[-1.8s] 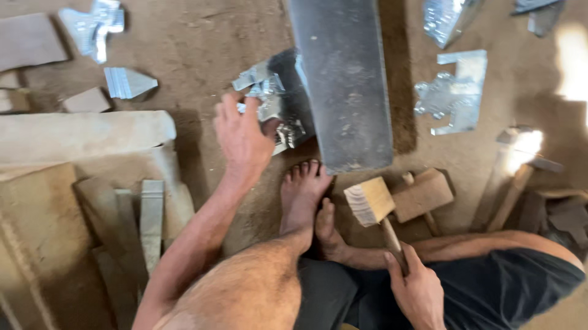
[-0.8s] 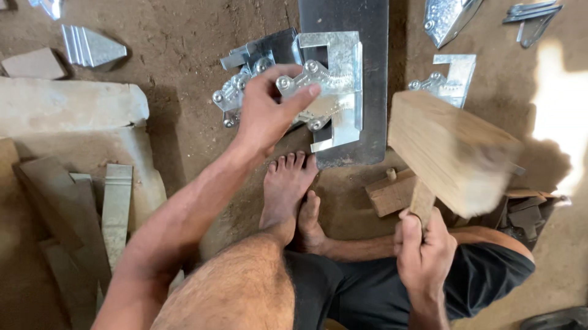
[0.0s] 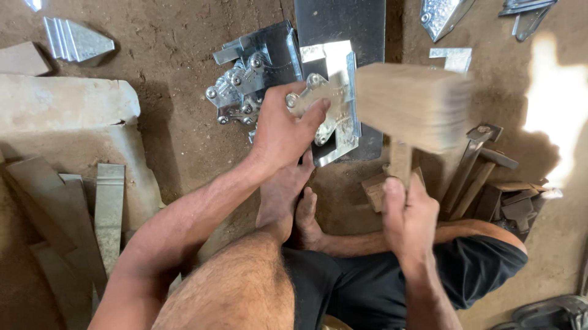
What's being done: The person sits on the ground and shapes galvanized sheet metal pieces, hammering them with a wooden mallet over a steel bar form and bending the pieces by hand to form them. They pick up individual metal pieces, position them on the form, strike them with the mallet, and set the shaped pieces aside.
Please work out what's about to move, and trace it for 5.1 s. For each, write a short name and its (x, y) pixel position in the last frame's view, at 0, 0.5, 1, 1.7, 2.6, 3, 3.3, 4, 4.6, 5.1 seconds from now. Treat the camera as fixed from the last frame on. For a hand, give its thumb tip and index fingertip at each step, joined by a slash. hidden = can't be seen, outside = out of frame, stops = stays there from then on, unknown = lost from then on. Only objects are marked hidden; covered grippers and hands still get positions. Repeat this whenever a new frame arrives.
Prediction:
light wooden mallet: (411, 108) (471, 128) (465, 177) (399, 133) (420, 92) (484, 169) (448, 181) (392, 96) (445, 101) (531, 111)
embossed E-shaped metal plate: (329, 101) (330, 110) (328, 112) (328, 111) (329, 114) (329, 114) (327, 113) (327, 115) (351, 81) (349, 82)
left hand: (323, 103)/(314, 95) (321, 116)/(315, 114) (319, 114)/(315, 114) (319, 115)/(318, 115) (318, 114)/(320, 113) (316, 117)/(317, 122) (314, 116)/(315, 123) (315, 117)/(316, 119) (309, 105)/(340, 95) (309, 114)/(339, 99)
right hand: (396, 185)/(396, 185) (404, 172)/(403, 177) (407, 209)/(399, 209) (403, 201)/(395, 209) (408, 181)/(402, 179) (416, 212)/(404, 212) (404, 216)/(397, 219) (404, 177)/(403, 176) (442, 155)/(418, 166) (459, 162)/(436, 169)

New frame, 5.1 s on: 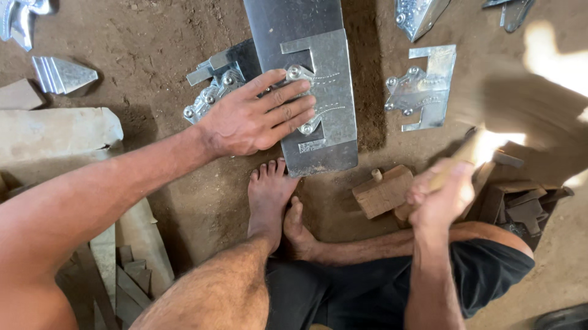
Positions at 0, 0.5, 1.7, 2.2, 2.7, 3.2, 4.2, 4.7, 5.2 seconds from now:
light wooden mallet: (519, 108) (410, 88) (422, 73) (490, 61) (458, 96) (405, 135) (468, 136) (398, 171) (354, 201)
embossed E-shaped metal plate: (320, 92) (316, 92) (318, 95) (309, 101) (309, 101) (310, 106) (308, 104) (307, 105) (411, 91)
left hand: (283, 127)/(310, 109) (282, 125)/(312, 109) (296, 118)/(324, 107) (289, 97)/(285, 110) (292, 96)/(283, 112) (292, 97)/(284, 114) (293, 95)/(282, 114) (290, 101)/(281, 118) (287, 102)/(263, 60)
right hand: (448, 165)/(424, 173) (406, 144)/(395, 158) (403, 137)/(396, 148) (408, 150)/(409, 122) (404, 177)/(407, 149) (394, 206)/(402, 179) (396, 182)/(416, 155) (382, 231)/(395, 210) (360, 257)/(370, 240)

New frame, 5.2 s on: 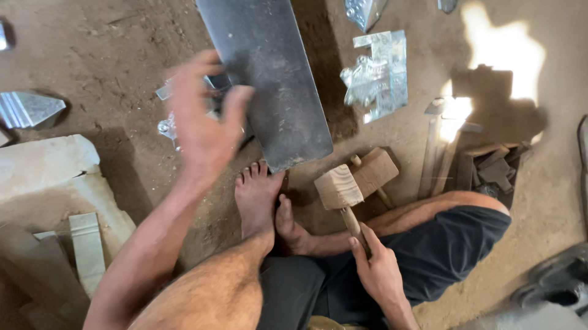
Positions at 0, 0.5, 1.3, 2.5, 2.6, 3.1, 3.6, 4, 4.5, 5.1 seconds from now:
light wooden mallet: (339, 188) (342, 187) (421, 129) (373, 90) (354, 58) (367, 132) (429, 149) (337, 88) (401, 121) (372, 127)
embossed E-shaped metal plate: (198, 99) (202, 104) (269, 90) (275, 112) stops
left hand: (255, 97)/(225, 61) (191, 137)/(155, 97) (267, 95)/(246, 76) (270, 121)/(263, 115) (269, 121)/(259, 114) (269, 122)/(273, 122) (267, 123)/(268, 118) (268, 123)/(269, 121) (271, 125)/(272, 125) (267, 124)/(268, 121)
right hand: (353, 240)/(361, 223) (355, 239)/(361, 224) (374, 188)/(372, 185) (354, 156)/(359, 163) (353, 157)/(359, 165) (373, 187)/(375, 195) (381, 188)/(370, 195) (366, 162)/(363, 164) (365, 173)/(365, 170) (367, 179)/(366, 180)

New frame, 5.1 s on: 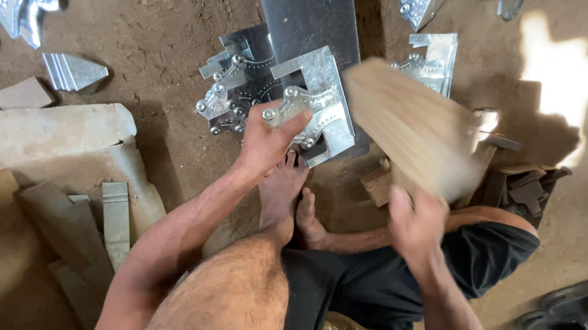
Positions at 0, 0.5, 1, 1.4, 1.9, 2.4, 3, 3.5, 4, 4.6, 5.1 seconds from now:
light wooden mallet: (415, 130) (488, 82) (418, 99) (485, 66) (434, 36) (464, 84) (519, 18) (468, 100) (402, 64) (403, 68) (492, 146)
embossed E-shaped metal plate: (317, 108) (336, 79) (339, 78) (337, 78) (335, 76) (342, 58) (319, 78) (320, 79) (318, 80) stops
left hand: (307, 115)/(306, 111) (302, 102)/(335, 91) (292, 111)/(323, 98) (292, 109)/(324, 95) (289, 109)/(319, 98) (307, 85)/(309, 91) (298, 83)/(292, 91) (300, 84)/(291, 95) (301, 83)/(294, 90) (302, 84)/(295, 95) (300, 84)/(293, 98)
right hand: (404, 182)/(399, 183) (463, 145)/(434, 157) (432, 148)/(413, 162) (434, 128)/(414, 144) (423, 93)/(410, 115) (413, 141)/(414, 136) (430, 124)/(420, 99) (429, 176)/(416, 156) (410, 143)/(402, 120) (410, 153)/(413, 127) (416, 192)/(413, 171)

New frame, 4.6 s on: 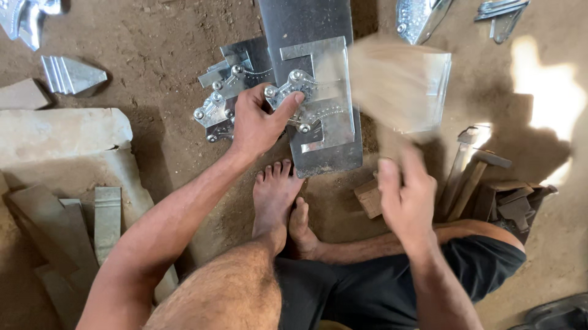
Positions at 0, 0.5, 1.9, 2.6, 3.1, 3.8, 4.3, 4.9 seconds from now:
light wooden mallet: (397, 87) (480, 164) (353, 194) (414, 198) (403, 135) (452, 145) (439, 89) (446, 146)
embossed E-shaped metal plate: (317, 96) (317, 99) (423, 84) stops
embossed E-shaped metal plate: (237, 90) (237, 90) (245, 96) (298, 102) (306, 100) (305, 113) (305, 116) (303, 118)
left hand: (300, 97)/(292, 106) (298, 96)/(290, 109) (237, 119)/(209, 77) (267, 108)/(247, 94) (304, 104)/(299, 100) (299, 121)/(303, 123) (296, 124)/(300, 123) (294, 128)/(300, 126)
right hand: (402, 168)/(405, 143) (407, 206)/(404, 185) (356, 248)/(363, 248) (385, 243)/(389, 230) (378, 203)/(378, 207) (390, 193)/(384, 193) (391, 172)/(384, 170) (401, 207)/(389, 212)

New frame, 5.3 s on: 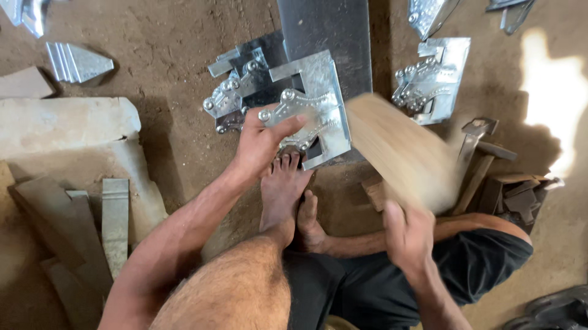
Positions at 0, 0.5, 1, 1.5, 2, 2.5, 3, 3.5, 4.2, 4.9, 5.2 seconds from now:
light wooden mallet: (404, 151) (459, 128) (457, 126) (413, 106) (456, 100) (475, 105) (492, 66) (487, 42) (505, 62) (412, 121) (416, 129)
embossed E-shaped metal plate: (312, 110) (316, 114) (314, 113) (311, 113) (346, 80) (339, 86) (338, 85) (338, 85) (325, 97) stops
left hand: (301, 118)/(304, 120) (305, 121)/(309, 121) (301, 121)/(303, 121) (298, 121)/(301, 120) (324, 95)/(360, 90) (300, 107)/(326, 100) (298, 108)/(325, 99) (295, 108)/(322, 101) (301, 96)/(292, 110) (306, 97)/(288, 116) (305, 97)/(289, 116)
right hand: (401, 207)/(394, 219) (408, 175)/(395, 176) (407, 189)/(394, 196) (399, 178)/(389, 191) (472, 159)/(444, 169) (439, 148)/(413, 162) (433, 121)/(411, 138) (435, 99)/(414, 120) (424, 141)/(417, 124) (416, 186)/(405, 167) (413, 193)/(405, 181)

